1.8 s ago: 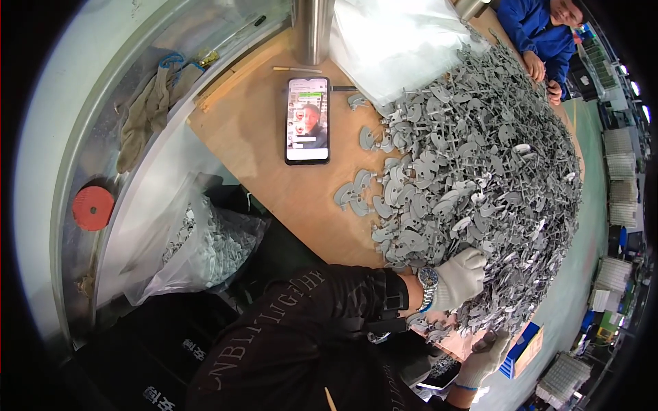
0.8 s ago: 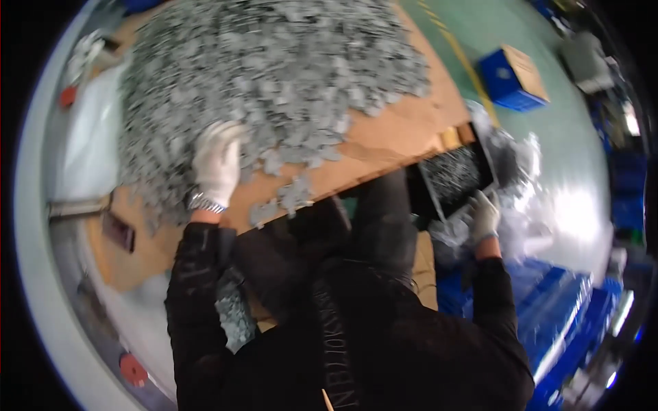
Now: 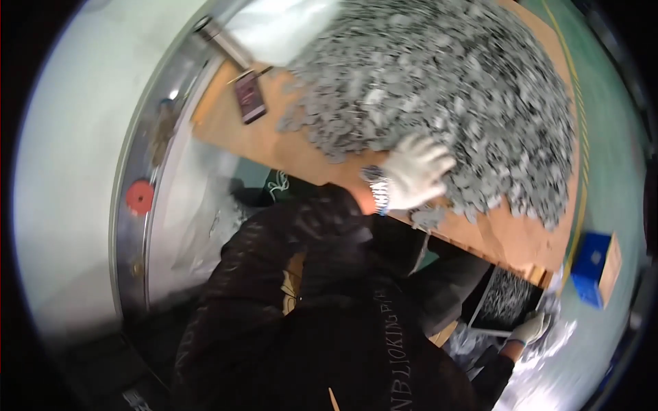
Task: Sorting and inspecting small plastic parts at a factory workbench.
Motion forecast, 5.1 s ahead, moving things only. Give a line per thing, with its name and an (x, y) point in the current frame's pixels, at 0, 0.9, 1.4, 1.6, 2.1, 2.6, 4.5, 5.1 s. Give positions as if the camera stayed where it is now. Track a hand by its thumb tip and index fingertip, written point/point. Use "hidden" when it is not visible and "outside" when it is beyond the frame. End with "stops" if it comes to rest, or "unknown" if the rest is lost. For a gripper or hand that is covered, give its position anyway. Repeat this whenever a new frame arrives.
left hand: (441, 184)/(446, 159) (445, 192)/(451, 162) (435, 191)/(444, 172) (434, 189)/(444, 174) (406, 160)/(415, 152) (425, 203)/(433, 190) (443, 176)/(453, 169) (451, 190)/(462, 178)
right hand: (541, 309)/(541, 306) (445, 207)/(461, 180) (435, 219)/(449, 193) (436, 225)/(448, 199) (477, 231)/(484, 217) (450, 224)/(457, 211) (448, 200)/(454, 189) (457, 192)/(451, 186)

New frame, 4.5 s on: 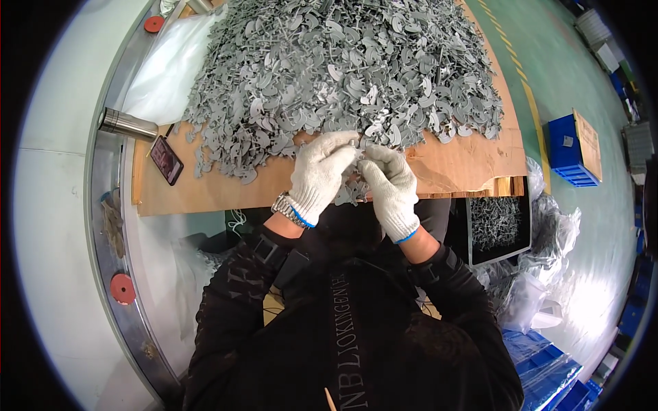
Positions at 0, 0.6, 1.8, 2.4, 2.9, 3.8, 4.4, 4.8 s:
gray plastic part: (361, 147) (366, 154) (385, 155) (357, 151) (389, 151) (405, 160) (407, 160) (404, 165)
left hand: (345, 146)/(354, 135) (356, 156)/(363, 139) (375, 163)/(375, 145) (342, 150)/(348, 129) (248, 150)/(242, 135) (181, 176)/(151, 168) (175, 180)/(152, 175) (317, 195)/(318, 172)
right hand: (363, 165)/(364, 153) (368, 154)/(361, 151) (383, 171)/(375, 161) (347, 167)/(344, 163) (386, 158)/(387, 150) (403, 167)/(405, 160) (406, 165)/(407, 161) (406, 169)/(405, 166)

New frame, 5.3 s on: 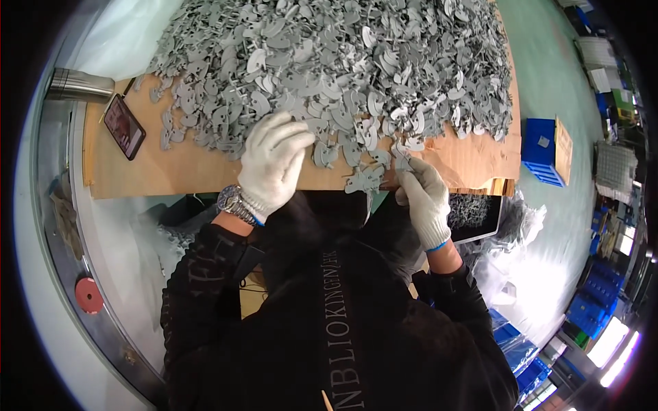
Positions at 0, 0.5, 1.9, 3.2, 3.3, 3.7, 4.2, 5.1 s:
bunch of gray plastic parts: (364, 179) (364, 183) (358, 170) (345, 179) (349, 184) (346, 185) hidden hidden
left hand: (306, 150)/(313, 135) (356, 171)/(363, 149) (342, 186)/(355, 167) (330, 172)/(355, 161) (329, 176)/(351, 165) (325, 171)/(346, 163) (374, 136)/(382, 111) (342, 144)/(353, 132)
right hand: (405, 172)/(404, 162) (379, 198)/(380, 178) (374, 210)/(378, 191) (443, 168)/(445, 151) (439, 164)/(443, 145) (433, 155)/(440, 134) (415, 148)/(417, 124) (414, 152)/(412, 128)

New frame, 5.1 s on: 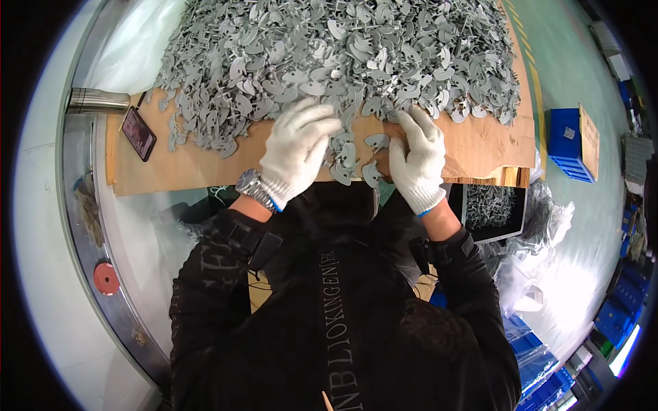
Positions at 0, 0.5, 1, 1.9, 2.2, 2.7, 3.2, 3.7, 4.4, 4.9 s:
bunch of gray plastic parts: (352, 156) (346, 151) (332, 146) (354, 168) hidden hidden hidden hidden hidden hidden
left hand: (325, 137)/(334, 123) (318, 132)/(334, 122) (298, 136)/(310, 127) (338, 174)/(342, 156) (313, 163)/(309, 141) (285, 107)/(258, 79) (261, 141)/(266, 118) (305, 134)/(306, 109) (305, 147)/(303, 127) (287, 138)/(291, 124)
right hand: (405, 140)/(398, 115) (378, 168)/(366, 147) (385, 156)/(373, 135) (385, 191)/(365, 178) (395, 180)/(380, 169) (343, 153)/(348, 118) (359, 146)/(356, 125) (345, 163)/(345, 121) (360, 141)/(360, 117) (374, 158)/(370, 133)

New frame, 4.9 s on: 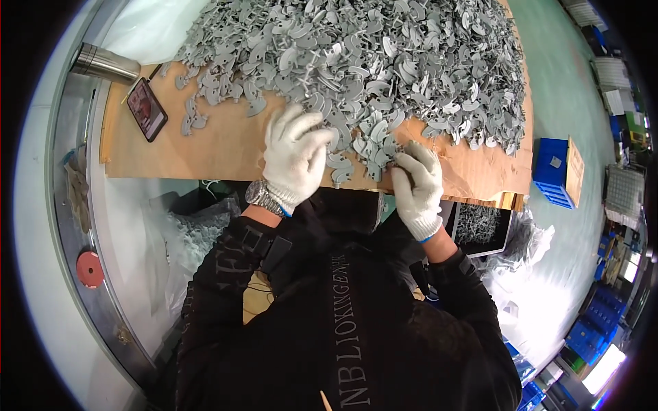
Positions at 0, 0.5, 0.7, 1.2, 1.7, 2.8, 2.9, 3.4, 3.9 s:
gray plastic sprue piece: hidden hidden hidden hidden hidden hidden (342, 126) (397, 225) (485, 232)
bunch of gray plastic parts: (372, 152) (370, 153) (378, 154) (378, 154) (378, 154) (378, 154) (378, 154) (378, 154) (390, 148)
left hand: (322, 141)/(331, 128) (309, 133)/(314, 117) (303, 134)/(312, 121) (345, 154)/(342, 136) (339, 144)/(336, 124) (348, 140)/(334, 133) (351, 146)/(338, 141) (398, 230)/(383, 221) (413, 196)/(415, 177)
right hand: (399, 172)/(401, 149) (381, 171)/(392, 146) (396, 178)/(408, 155) (400, 180)/(408, 163) (399, 179)/(408, 163) (406, 176)/(411, 166) (410, 187)/(417, 175) (404, 225)/(394, 213) (485, 236)/(480, 229)

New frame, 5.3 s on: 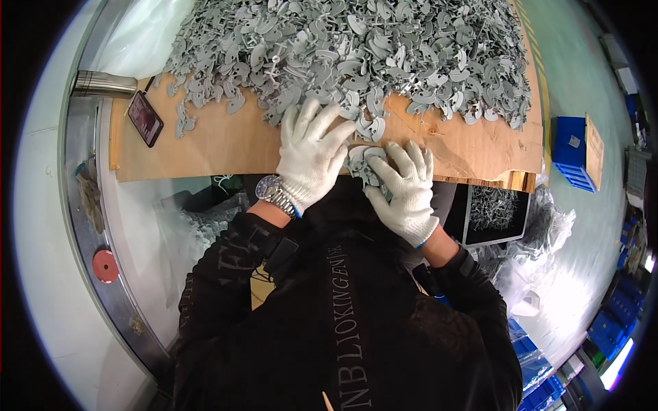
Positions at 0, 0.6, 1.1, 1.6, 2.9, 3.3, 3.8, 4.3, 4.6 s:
bunch of gray plastic parts: hidden (351, 139) (350, 137) (344, 139) (357, 142) (358, 144) (343, 134) (367, 139) (366, 167)
left hand: (343, 146)/(350, 128) (286, 140)/(293, 117) (311, 143)/(321, 115) (290, 151)/(297, 122) (315, 151)/(323, 131) (341, 166)/(344, 142) (327, 159)/(329, 127) (349, 153)/(351, 113) (351, 174)/(356, 141)
right hand: (376, 186)/(379, 154) (380, 164)/(389, 133) (360, 159)/(373, 122) (371, 186)/(375, 156) (375, 208)/(373, 200) (375, 178)/(379, 161) (354, 162)/(372, 119) (363, 160)/(370, 116) (362, 182)/(367, 141)

